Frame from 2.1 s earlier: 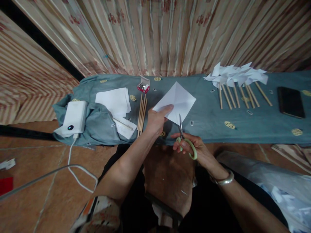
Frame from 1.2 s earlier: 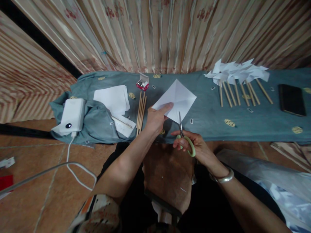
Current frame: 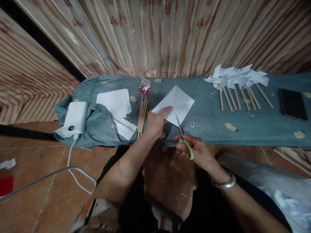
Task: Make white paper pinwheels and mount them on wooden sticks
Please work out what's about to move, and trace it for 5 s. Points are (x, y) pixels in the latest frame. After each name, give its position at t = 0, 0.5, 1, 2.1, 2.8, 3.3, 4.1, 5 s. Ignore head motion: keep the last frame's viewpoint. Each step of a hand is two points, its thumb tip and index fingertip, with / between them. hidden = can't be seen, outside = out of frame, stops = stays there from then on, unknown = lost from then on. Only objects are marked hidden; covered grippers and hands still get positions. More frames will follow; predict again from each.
white paper square: (175, 105) (178, 108) (179, 110) (178, 110) (182, 132) (189, 123) (172, 110) (175, 112)
green-handled scissors: (182, 137) (183, 136) (183, 137) (182, 138) (212, 130) (211, 124) (189, 145) (187, 143)
left hand: (175, 107)/(170, 105) (177, 111)/(172, 110) (178, 112)/(173, 110) (177, 112)/(172, 110) (182, 133)/(179, 127) (195, 138)/(189, 129) (174, 115)/(170, 114) (177, 117)/(171, 118)
right hand: (175, 145)/(173, 142) (175, 144)/(174, 141) (175, 143)/(175, 141) (175, 145)/(175, 145) (197, 138)/(200, 127) (195, 129)/(199, 122) (183, 152)/(180, 153) (181, 150)/(181, 154)

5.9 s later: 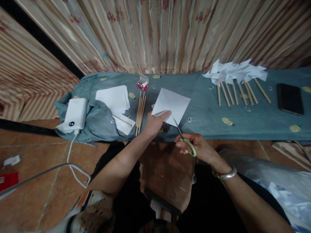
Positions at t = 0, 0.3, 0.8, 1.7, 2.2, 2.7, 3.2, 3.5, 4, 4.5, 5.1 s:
white paper square: (171, 107) (174, 109) (175, 110) (176, 112) (175, 112) (169, 106) (182, 121) (185, 127) (189, 110) (176, 106) (173, 103)
green-handled scissors: (182, 137) (183, 135) (183, 135) (184, 135) (183, 135) (188, 133) (219, 114) (209, 117) (214, 112) (199, 122) (183, 134)
left hand: (172, 112)/(168, 112) (173, 115)/(170, 115) (174, 117)/(170, 115) (176, 119)/(172, 116) (176, 118)/(171, 116) (171, 113)/(167, 110) (178, 129)/(176, 124) (181, 134)/(180, 129) (188, 118)/(186, 121) (171, 106)/(171, 107) (169, 104)/(169, 106)
right hand: (175, 145)/(177, 146) (176, 144)/(177, 145) (176, 143)/(177, 145) (175, 142)/(178, 144) (175, 142)/(178, 143) (181, 140)/(181, 142) (209, 116)/(202, 115) (196, 124)/(196, 119) (198, 116)/(202, 114) (190, 124)/(186, 124) (179, 139)/(176, 144)

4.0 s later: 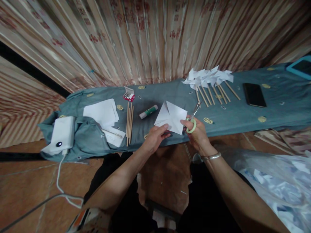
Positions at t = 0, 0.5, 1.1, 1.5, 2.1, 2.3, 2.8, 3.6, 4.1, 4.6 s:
white paper square: (171, 117) (161, 114) (157, 112) (158, 112) (158, 113) (158, 113) (159, 114) (161, 116) stops
green-handled scissors: (193, 116) (181, 126) (168, 139) stops
left hand: (170, 124)/(170, 127) (156, 115)/(157, 116) (153, 113)/(154, 115) (154, 114)/(155, 115) (154, 113)/(155, 115) (154, 114)/(155, 114) (156, 114)/(156, 116) (157, 116)/(158, 119) stops
right hand: (180, 121)/(184, 118) (173, 129)/(171, 129) (165, 145)/(164, 150) (164, 145)/(165, 150) (164, 145)/(165, 149) (164, 145)/(166, 150) stops

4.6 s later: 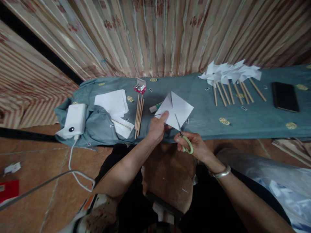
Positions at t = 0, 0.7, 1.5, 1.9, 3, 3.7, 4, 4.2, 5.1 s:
white paper square: (174, 111) (168, 107) (178, 123) (178, 125) (165, 107) (169, 108) stops
green-handled scissors: (181, 134) (179, 138) (207, 121) (199, 123) (177, 139) (178, 136) stops
left hand: (170, 111)/(170, 112) (164, 107)/(164, 108) (174, 120)/(172, 123) (176, 120)/(175, 123) (168, 112)/(165, 108) (171, 114)/(167, 112) stops
right hand: (174, 139)/(177, 144) (173, 144)/(173, 148) (193, 127)/(195, 123) (188, 130)/(190, 125) (171, 143)/(170, 146) (172, 140)/(172, 146) stops

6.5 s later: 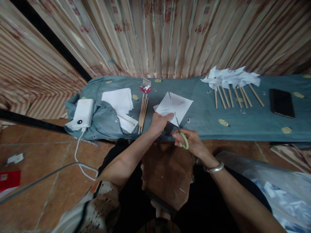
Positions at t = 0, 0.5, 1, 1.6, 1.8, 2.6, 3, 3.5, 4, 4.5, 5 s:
white paper square: (173, 108) (175, 109) (174, 109) (170, 108) (167, 106) (178, 116) (179, 115) (176, 113) stops
green-handled scissors: (180, 131) (180, 131) (179, 131) (182, 137) (186, 139) (208, 116) (206, 113) (205, 112) (202, 110) (200, 109) (203, 109)
green and white glue stick: hidden hidden hidden hidden hidden (163, 104) (163, 104) (163, 104) (163, 104) (163, 104) (183, 107)
white glue stick cap: hidden hidden hidden hidden hidden (156, 107) (156, 107) (156, 107) (156, 107) (157, 107) (172, 111)
left hand: (175, 114)/(172, 112) (176, 115)/(173, 112) (176, 114)/(173, 112) (171, 111)/(169, 108) (170, 110)/(167, 107) (172, 119)/(167, 106) (171, 122)/(172, 109) (170, 125)/(174, 117) (152, 113)/(154, 106) (158, 108)/(160, 105) (177, 115)/(176, 109)
right hand: (172, 134)/(173, 138) (172, 134)/(173, 138) (171, 135)/(173, 138) (175, 144)/(180, 144) (183, 144)/(187, 141) (204, 120)/(215, 117) (201, 115)/(211, 117) (204, 117)/(209, 114) (203, 114)/(206, 111) (198, 109)/(197, 106) (187, 107)/(186, 110)

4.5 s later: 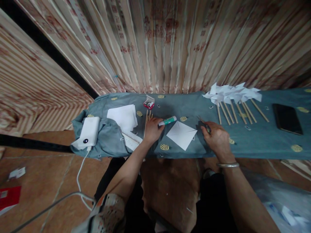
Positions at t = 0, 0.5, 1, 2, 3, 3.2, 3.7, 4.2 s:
green and white glue stick: (168, 121) (189, 129) (193, 129) (184, 135) (187, 133) (196, 130) (191, 130) (189, 131)
white glue stick cap: (161, 124) (177, 132) (165, 125) stops
left hand: (163, 125)/(164, 121) (182, 135)/(182, 128) (166, 128)/(168, 124) (181, 134)/(178, 131) (182, 139)/(179, 132) (181, 139)/(178, 128) (185, 150)/(187, 141) (185, 150)/(186, 141)
right hand: (203, 127)/(202, 123) (193, 129)/(192, 130) (197, 129)/(196, 130) (186, 142)/(187, 135) (192, 135)/(191, 133) (195, 129)/(192, 131) (184, 132)/(187, 130) (184, 134)/(186, 131)

